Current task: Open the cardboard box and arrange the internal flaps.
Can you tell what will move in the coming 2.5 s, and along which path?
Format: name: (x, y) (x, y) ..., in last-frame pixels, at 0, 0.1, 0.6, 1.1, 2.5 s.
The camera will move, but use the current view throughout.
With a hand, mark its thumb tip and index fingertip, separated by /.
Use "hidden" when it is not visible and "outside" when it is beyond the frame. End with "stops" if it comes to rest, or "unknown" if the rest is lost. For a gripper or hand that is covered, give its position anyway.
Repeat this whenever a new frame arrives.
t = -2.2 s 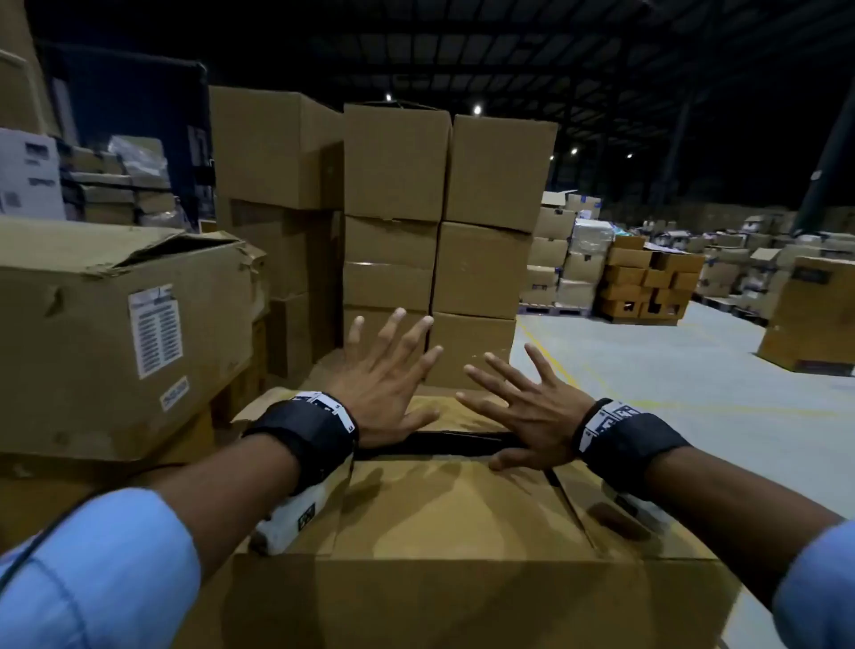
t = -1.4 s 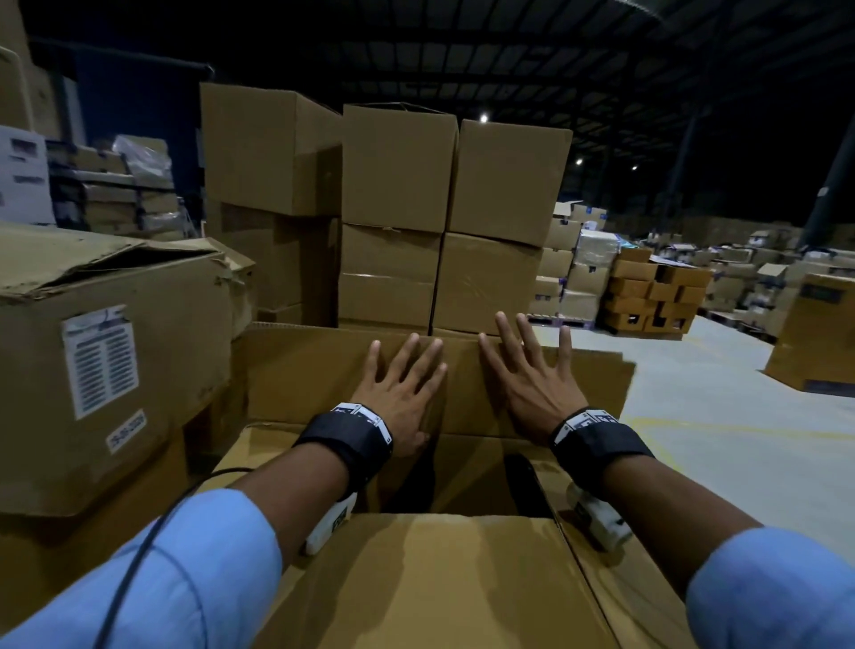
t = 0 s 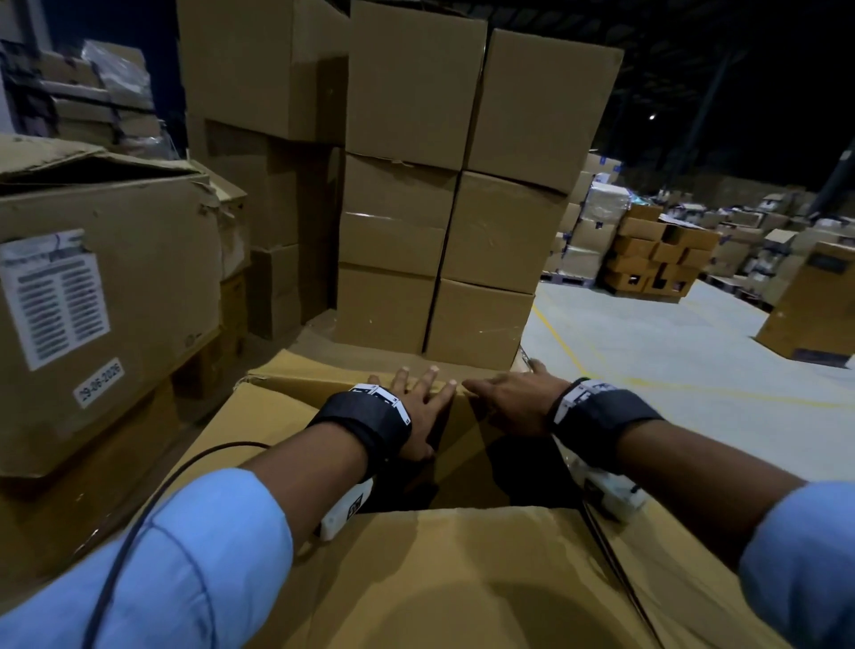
yellow-brown cardboard box with ribbed flap: (454, 542) (452, 541) (461, 551) (473, 553) (552, 599)
left hand: (430, 455)/(451, 381) (432, 454)/(456, 381) (476, 455)/(513, 395) (521, 463)/(563, 400) (640, 525)/(679, 442)
right hand: (491, 418)/(471, 386) (493, 427)/(472, 384) (597, 470)/(588, 461) (693, 468)/(686, 453) (724, 566)/(686, 541)

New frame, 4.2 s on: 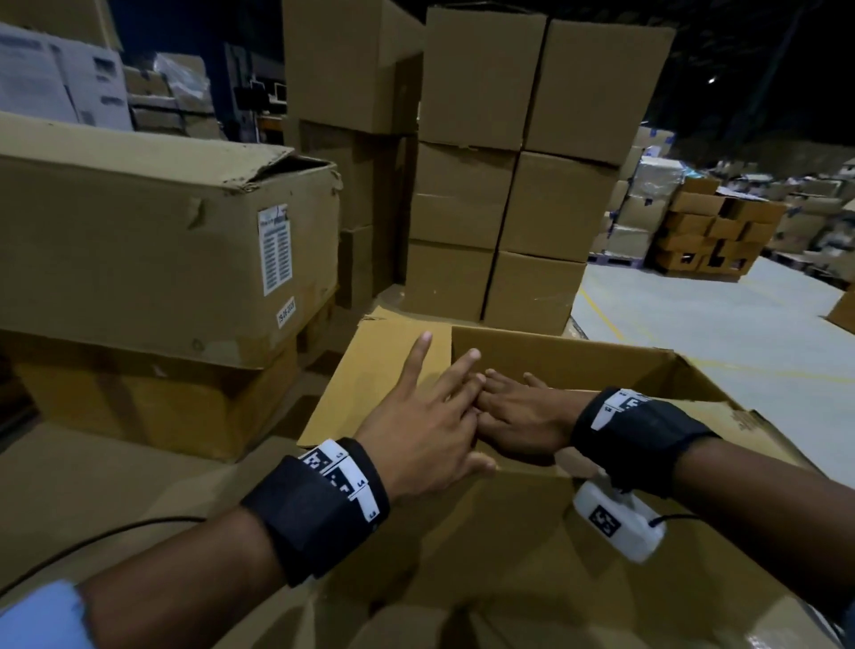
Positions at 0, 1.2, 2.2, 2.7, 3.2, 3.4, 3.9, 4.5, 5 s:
yellow-brown cardboard box with ribbed flap: (548, 468) (540, 472) (604, 472) (604, 468) (601, 467) (598, 463) (621, 478) (678, 517) (673, 591)
left hand: (495, 455)/(474, 402) (398, 415)/(352, 354) (447, 416)/(417, 399) (431, 412)/(413, 396) (528, 432)/(482, 404) (544, 430)/(497, 399) (569, 435)/(526, 381) (628, 414)/(583, 314) (715, 583)/(612, 445)
right hand: (465, 419)/(449, 385) (460, 493)/(439, 416) (536, 476)/(511, 420) (535, 439)/(508, 406) (546, 427)/(523, 397) (561, 417)/(547, 393) (607, 406)/(602, 369) (687, 428)/(711, 338) (766, 558)/(781, 491)

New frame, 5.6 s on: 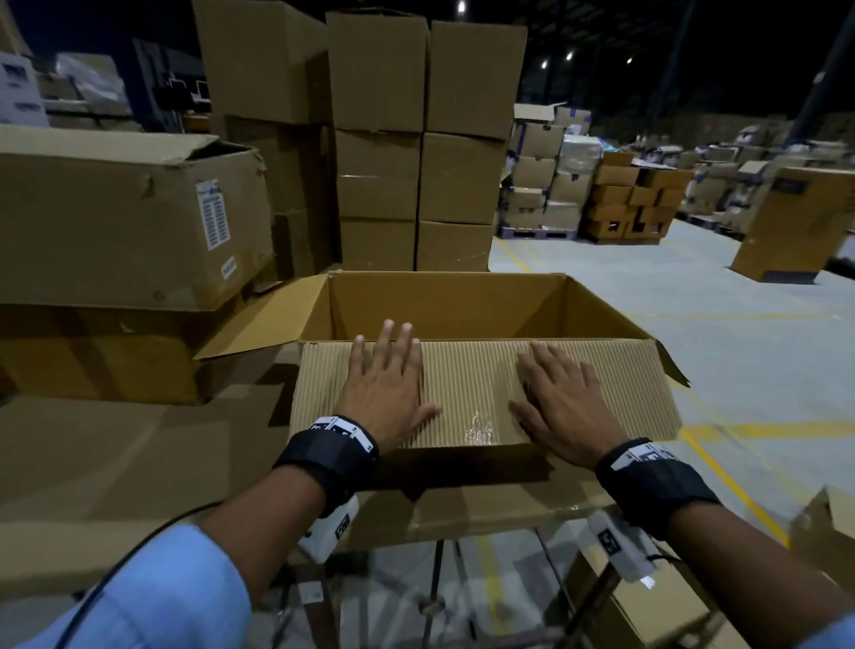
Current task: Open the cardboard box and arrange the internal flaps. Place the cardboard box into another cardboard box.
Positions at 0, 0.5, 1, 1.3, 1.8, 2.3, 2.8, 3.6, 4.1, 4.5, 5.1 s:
yellow-brown cardboard box with ribbed flap: (468, 375) (468, 371) (458, 369) (453, 367) (438, 362) (435, 359) (431, 361) (449, 364) stops
left hand: (441, 403)/(415, 335) (438, 390)/(414, 325) (412, 384)/(396, 325) (384, 366)/(365, 321) (349, 367)/(325, 332) (385, 371)/(365, 316) (387, 374)/(363, 333) (362, 357)/(341, 311) (176, 349)/(166, 302) (112, 310)/(94, 259) (27, 255)/outside
right hand: (515, 398)/(522, 355) (504, 385)/(514, 331) (482, 383)/(498, 347) (480, 379)/(495, 342) (458, 376)/(466, 340) (449, 370)/(460, 329) (454, 373)/(472, 326) (387, 357)/(400, 315) (217, 334)/(248, 283) (132, 305)/(159, 242) (61, 241)/(68, 154)

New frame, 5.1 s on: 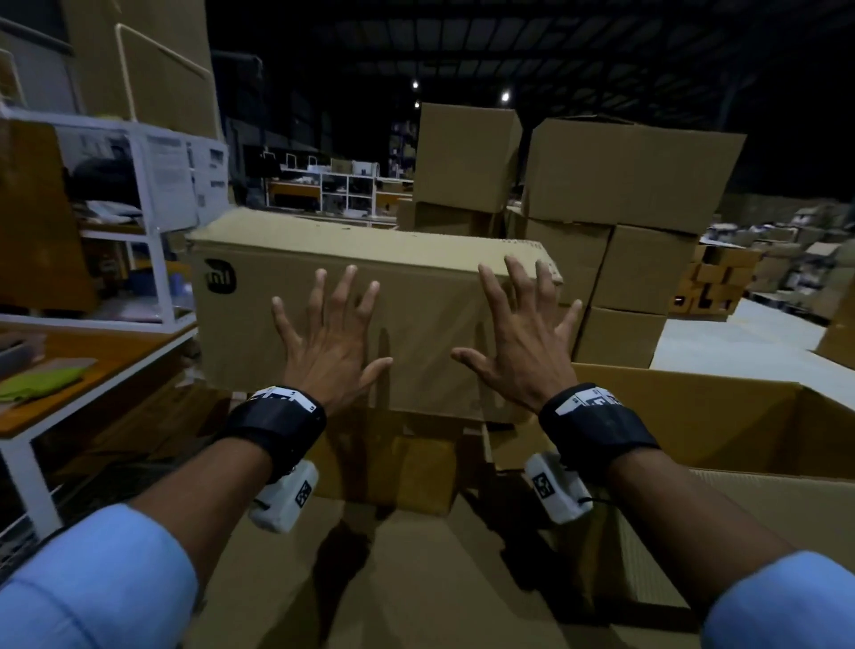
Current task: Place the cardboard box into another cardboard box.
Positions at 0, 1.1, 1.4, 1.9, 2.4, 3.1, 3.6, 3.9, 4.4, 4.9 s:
pale cardboard box with white labels and Mi logo: (381, 314) (382, 318) (384, 322) (439, 307) (669, 310) (826, 378) (833, 390) (823, 408) (780, 431) (778, 446)
left hand: (393, 363)/(372, 284) (294, 312)/(269, 233) (291, 321)/(263, 245) (346, 299)/(309, 220) (568, 311)/(540, 222) (751, 375)/(734, 297) (764, 395)/(739, 319) (758, 422)/(722, 346) (740, 470)/(695, 405) (742, 480)/(685, 465)
right hand: (456, 355)/(488, 270) (452, 334)/(484, 263) (456, 334)/(488, 270) (539, 319)/(579, 248) (797, 338)/outside outside outside outside outside outside

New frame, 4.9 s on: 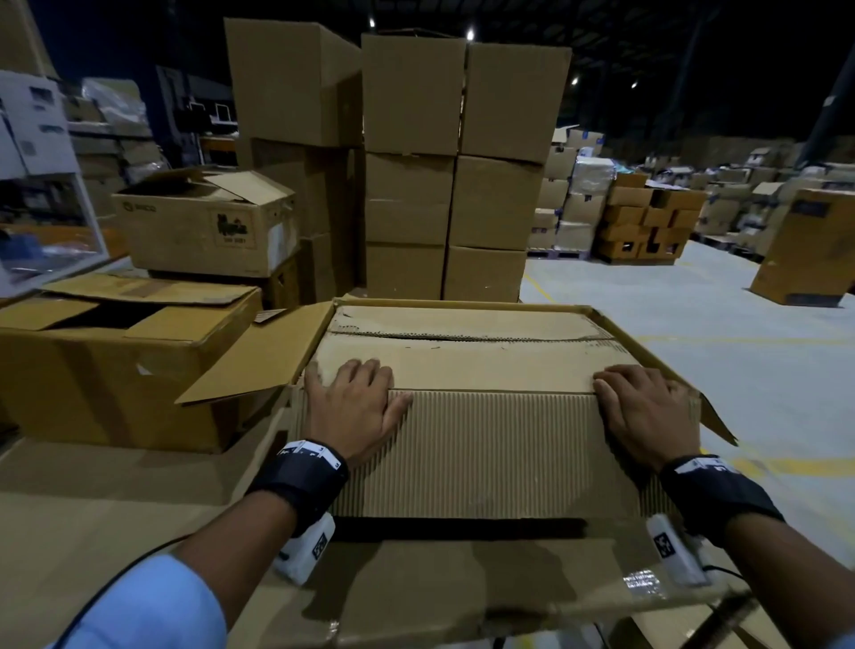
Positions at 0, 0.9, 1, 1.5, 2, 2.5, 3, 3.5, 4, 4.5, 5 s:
pale cardboard box with white labels and Mi logo: (474, 359) (484, 357) (486, 356) (465, 351) (454, 357) (457, 358) (454, 353) (463, 354) (465, 370) (461, 379) (460, 387)
left hand: (407, 392)/(387, 384) (446, 369)/(426, 335) (459, 340)/(442, 302) (433, 349)/(428, 316) (431, 362)/(427, 337) (427, 372)/(425, 343) (424, 354)/(422, 314) (427, 311)/(420, 255) (429, 319)/(419, 283) (412, 307)/(414, 301) (408, 322)/(421, 295)
right hand: (602, 385)/(597, 383) (553, 357)/(539, 340) (533, 329)/(522, 315) (485, 350)/(473, 328) (474, 366)/(454, 336) (475, 373)/(450, 344) (467, 344)/(450, 313) (475, 310)/(461, 263) (478, 327)/(474, 287) (483, 322)/(474, 304) (485, 327)/(471, 295)

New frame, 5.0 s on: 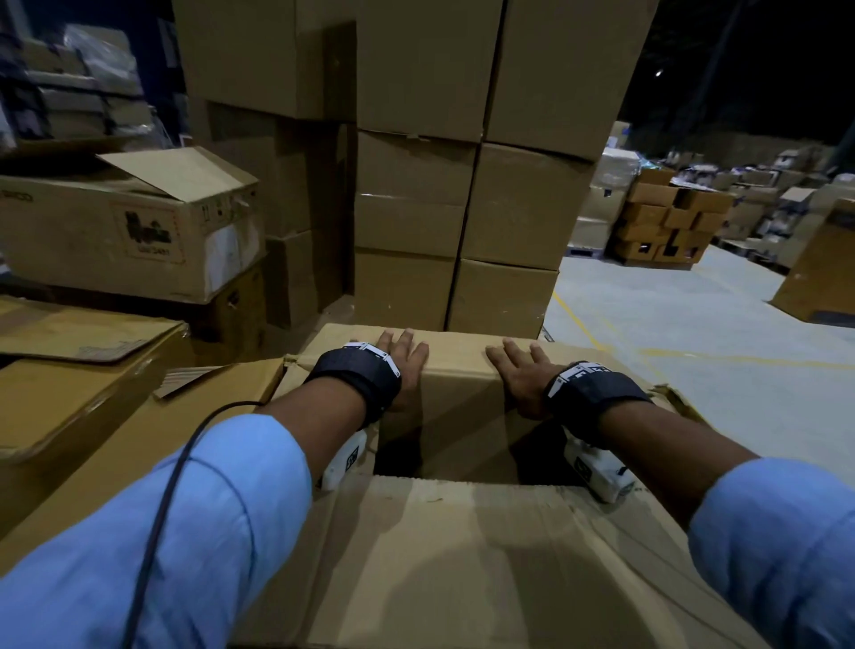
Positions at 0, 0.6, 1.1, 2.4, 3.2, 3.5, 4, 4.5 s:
pale cardboard box with white labels and Mi logo: (468, 495) (464, 497) (464, 499) (465, 487) (546, 560) outside outside (533, 630)
left hand: (397, 390)/(419, 345) (407, 406)/(421, 345) (403, 410)/(422, 344) (426, 494)/(420, 421) (505, 609)/(484, 445) outside/(472, 647) outside outside/(479, 647)
right hand: (509, 404)/(491, 350) (506, 405)/(488, 351) (506, 404)/(488, 349) (480, 512)/(514, 464) (660, 620)/(652, 497) outside outside outside

